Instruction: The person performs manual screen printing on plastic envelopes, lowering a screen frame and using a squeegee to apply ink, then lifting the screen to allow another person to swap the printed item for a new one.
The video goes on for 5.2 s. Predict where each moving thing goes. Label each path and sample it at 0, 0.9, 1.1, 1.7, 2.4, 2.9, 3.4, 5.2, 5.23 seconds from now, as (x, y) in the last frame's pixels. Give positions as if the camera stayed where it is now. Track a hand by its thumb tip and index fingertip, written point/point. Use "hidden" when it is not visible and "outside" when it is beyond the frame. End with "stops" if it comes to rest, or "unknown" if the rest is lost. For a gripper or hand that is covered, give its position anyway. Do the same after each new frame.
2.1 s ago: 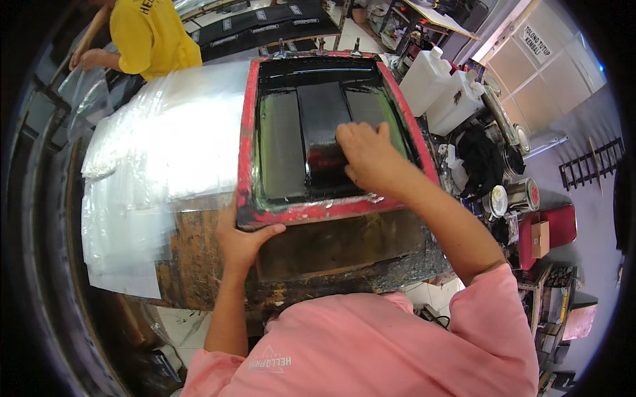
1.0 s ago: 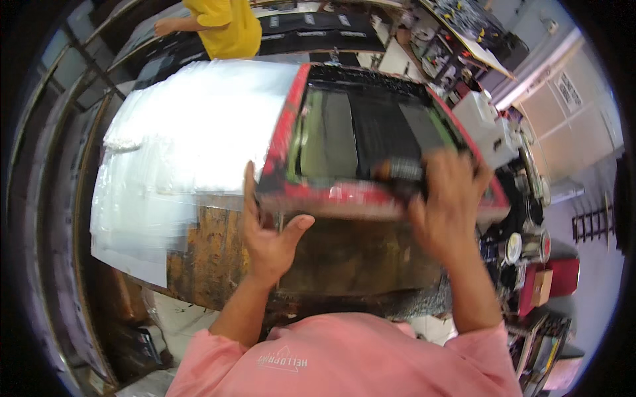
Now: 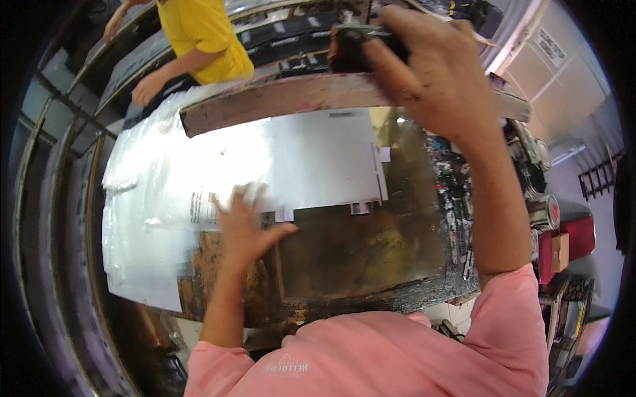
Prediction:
red wooden screen printing frame: (343, 89) (335, 84) (341, 136) (342, 160) (321, 135) (281, 90) (317, 83) (347, 160) (347, 160)
ink-stained squeegee: (370, 50) (362, 39) (366, 147) (340, 109) (370, 132) (354, 40) (359, 35) (340, 102) (341, 106)
clear plastic envelope: (253, 169) (298, 161) (299, 166) (303, 180) (309, 202) (245, 173) (153, 210) hidden hidden
left hand: (275, 225)/(243, 189) (358, 214)/(331, 177) (291, 228)/(246, 180) (306, 270)/(267, 232) (303, 219)/(245, 184) (217, 193)/(194, 183) (321, 230)/(290, 185) (300, 272)/(263, 235) (299, 271)/(263, 235)
right hand: (360, 40)/(396, 42) (360, 47)/(376, 18) (376, 165)/(376, 129) (350, 121)/(342, 105) (372, 148)/(387, 116) (380, 38)/(363, 10) (362, 50)/(364, 14) (346, 109)/(338, 93) (348, 114)/(339, 94)

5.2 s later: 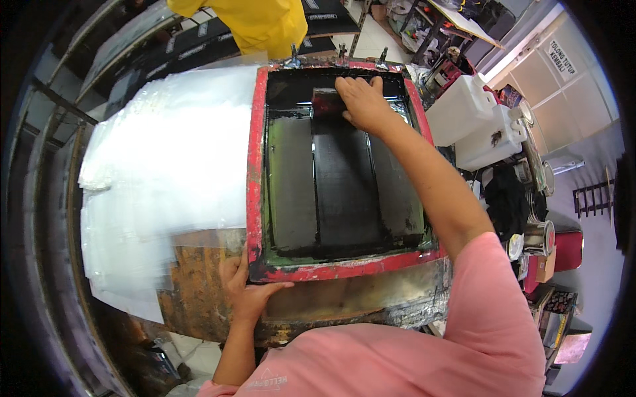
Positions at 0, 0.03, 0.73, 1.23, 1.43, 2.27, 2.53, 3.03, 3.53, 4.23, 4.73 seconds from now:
red wooden screen printing frame: (343, 167) (343, 168) (268, 112) (260, 74) (296, 106) (365, 112) (356, 99) (348, 165) (335, 170) (329, 173) (266, 61)
ink-stained squeegee: (340, 99) (340, 104) (390, 45) (398, 17) (396, 50) hidden hidden (359, 184) (331, 108) (370, 214) outside
clear plastic envelope: hidden hidden (296, 172) (145, 181) (145, 181) (145, 181) hidden hidden hidden hidden hidden
clear plastic envelope: hidden hidden hidden hidden (200, 181) (287, 169) (289, 168) hidden hidden hidden (255, 174)
left hand: (285, 285)/(247, 247) (285, 284)/(247, 247) (294, 233)/(240, 194) (129, 218)/(113, 214) (214, 217)/(204, 208) (369, 254)/(350, 199) (369, 255)/(351, 206) (287, 275)/(239, 227) (286, 285)/(251, 252) (278, 264)/(221, 210) (217, 189)/(188, 177)
right hand: (346, 108)/(338, 90) (347, 114)/(339, 91) (423, 44)/(431, 6) (439, 20)/outside (418, 40)/(421, 8) (409, 48)/(429, 64) (392, 14)/(424, 44) (375, 195)/(365, 163) (343, 112)/(336, 101) (366, 230)/(387, 204) (417, 10)/(432, 0)

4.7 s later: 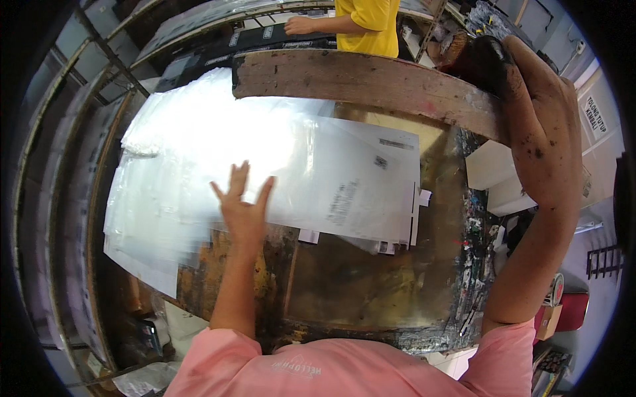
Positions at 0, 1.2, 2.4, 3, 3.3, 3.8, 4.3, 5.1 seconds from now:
red wooden screen printing frame: (378, 83) (423, 139) (389, 188) (390, 189) (413, 194) (396, 69) (410, 132) (445, 133)
ink-stained squeegee: (477, 62) (469, 99) (390, 243) (395, 151) (422, 238) (451, 185) (480, 112) (474, 87)
clear plastic envelope: hidden (345, 184) hidden hidden hidden (348, 180) (207, 158) hidden
clear plastic envelope: hidden hidden hidden hidden hidden hidden (269, 175) (349, 184)
left hand: (274, 183)/(248, 164) (387, 267)/(378, 216) (319, 279)/(294, 236) (314, 284)/(284, 236) (320, 258)/(274, 202) (312, 207)/(276, 173) (268, 195)/(257, 181) (397, 262)/(386, 210)
right hand: (497, 81)/(504, 70) (456, 92)/(495, 113) (399, 255)/(398, 236) (404, 163)/(402, 138) (414, 250)/(442, 225) (500, 59)/(504, 63) (485, 112)/(503, 92) (475, 68)/(484, 72)

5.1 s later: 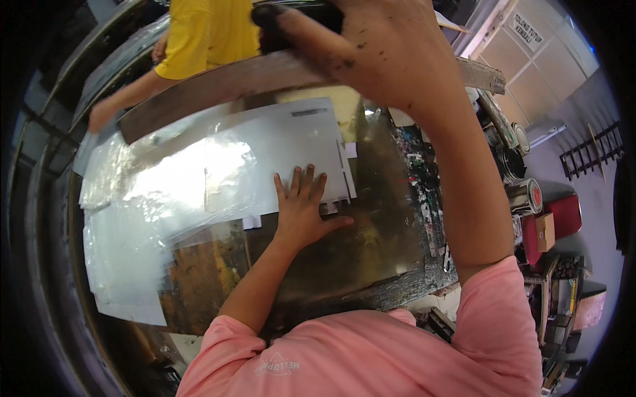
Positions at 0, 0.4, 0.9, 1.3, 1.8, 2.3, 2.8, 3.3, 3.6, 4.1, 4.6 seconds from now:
red wooden screen printing frame: (293, 75) (275, 63) (309, 141) (313, 156) (308, 151) (265, 118) (237, 107) (266, 105) (277, 101) (262, 85) (319, 156)
ink-stained squeegee: (303, 25) (318, 91) (329, 148) (307, 95) (329, 204) (316, 92) (311, 44) (301, 65) (303, 56) (318, 137) (325, 178)
clear plastic envelope: (273, 164) (279, 161) hidden hidden hidden (276, 185) (182, 197) (129, 209) hidden hidden hidden
clear plastic envelope: hidden hidden hidden hidden hidden hidden hidden (193, 195) (250, 170) (277, 166) hidden
left hand: (348, 221)/(320, 176) (356, 227)/(330, 184) (258, 234)/(222, 187) (281, 270)/(243, 237) (280, 260)/(242, 228) (274, 216)/(229, 194) (142, 212)/(121, 211) (222, 180)/(219, 183) (317, 228)/(287, 189) (347, 236)/(324, 188) (275, 254)/(234, 219)
right hand: (279, 10)/(321, 9) (283, 28)/(340, 26) (351, 163)/(335, 124) (317, 99)/(309, 85) (341, 212)/(334, 199) (318, 101)/(340, 66) (348, 36)/(339, 10) (283, 61)/(321, 32) (284, 44)/(326, 21) (276, 46)/(329, 33) (342, 186)/(333, 160)

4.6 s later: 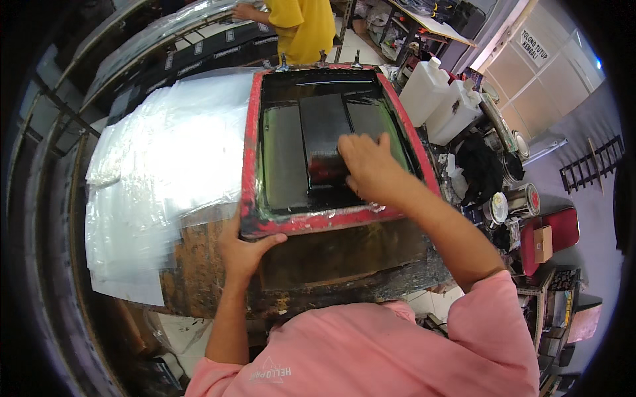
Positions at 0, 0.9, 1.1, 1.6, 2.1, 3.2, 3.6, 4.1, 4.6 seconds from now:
red wooden screen printing frame: (333, 147) (321, 143) (316, 116) (281, 54) (301, 62) (311, 47) (311, 59) (320, 128) (326, 157)
ink-stained squeegee: (338, 167) (336, 176) (357, 128) (359, 9) (349, 26) hidden hidden (338, 115) (318, 96)
clear plastic envelope: hidden hidden (290, 188) (260, 152) (155, 183) hidden hidden hidden hidden
clear plastic envelope: hidden hidden hidden hidden (211, 170) (226, 155) (289, 155) hidden hidden
left hand: (285, 236)/(247, 201) (284, 243)/(237, 209) (275, 194)/(214, 158) (226, 167)/(202, 155) (251, 174)/(241, 174) (303, 218)/(281, 181) (350, 230)/(333, 186) (264, 211)/(224, 164) (286, 257)/(252, 227)
right hand: (352, 175)/(346, 150) (356, 183)/(345, 160) (352, 136)/(372, 107) (391, 8)/outside (351, 24)/(363, 5) (337, 24)/(370, 27) (345, 47)/(373, 42) (350, 133)/(350, 97) (327, 98)/(320, 87)

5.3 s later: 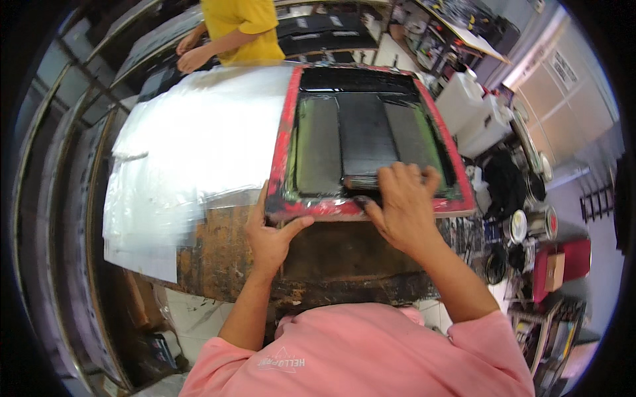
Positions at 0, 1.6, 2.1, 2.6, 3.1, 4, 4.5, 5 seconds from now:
red wooden screen printing frame: (363, 141) (353, 65) (372, 131) (360, 156) (360, 146) (315, 70) (344, 80) (377, 56)
ink-stained squeegee: (373, 184) hidden (374, 135) (359, 165) (365, 133) (404, 33) (398, 47) hidden
clear plastic envelope: hidden (321, 152) (300, 185) hidden hidden (229, 165) (169, 165) (169, 165)
clear plastic envelope: hidden hidden hidden hidden hidden hidden (232, 152) (315, 145)
left hand: (313, 218)/(272, 180) (381, 227)/(367, 179) (287, 187)/(256, 149) (304, 248)/(275, 213) (309, 242)/(272, 202) (196, 180)/(177, 170) (265, 160)/(260, 161) (372, 218)/(356, 174)
right hand: (369, 200)/(383, 181) (373, 45)/(406, 41) (374, 131)/(388, 105) (373, 165)/(367, 157) (378, 139)/(371, 115) (428, 36)/(416, 6) (399, 48)/(413, 28) (385, 16)/(421, 42)

